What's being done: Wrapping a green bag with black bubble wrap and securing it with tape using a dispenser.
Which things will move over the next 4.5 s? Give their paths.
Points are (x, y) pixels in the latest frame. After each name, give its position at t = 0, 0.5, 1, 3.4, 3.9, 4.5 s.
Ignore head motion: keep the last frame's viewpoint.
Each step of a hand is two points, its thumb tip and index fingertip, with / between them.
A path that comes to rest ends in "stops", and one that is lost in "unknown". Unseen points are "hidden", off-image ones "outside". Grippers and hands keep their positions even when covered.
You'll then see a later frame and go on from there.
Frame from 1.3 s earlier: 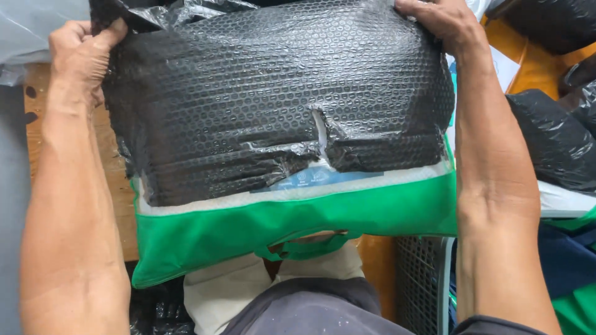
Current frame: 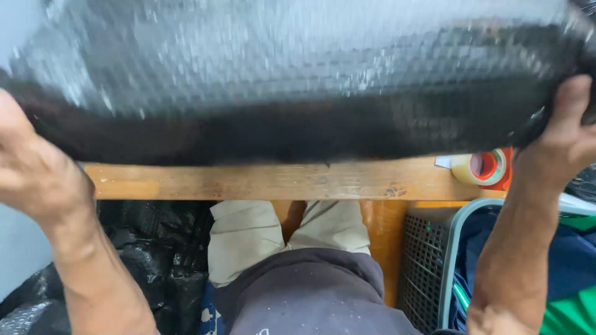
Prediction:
black bubble wrap sheet: (298, 79) (308, 154) (312, 162) (293, 154) (302, 146) (298, 144)
green fabric bag: hidden hidden hidden (130, 281) (149, 271) (153, 268)
left hand: (3, 113)/(4, 96) (129, 231)/(119, 231) (114, 253)/(124, 239) (414, 58)/(468, 31) (412, 52)/(415, 51) (421, 63)/(419, 59)
right hand: (580, 82)/(590, 65) (450, 212)/(461, 199) (471, 199)/(470, 174) (431, 54)/(451, 50) (427, 75)/(440, 61) (426, 75)/(438, 70)

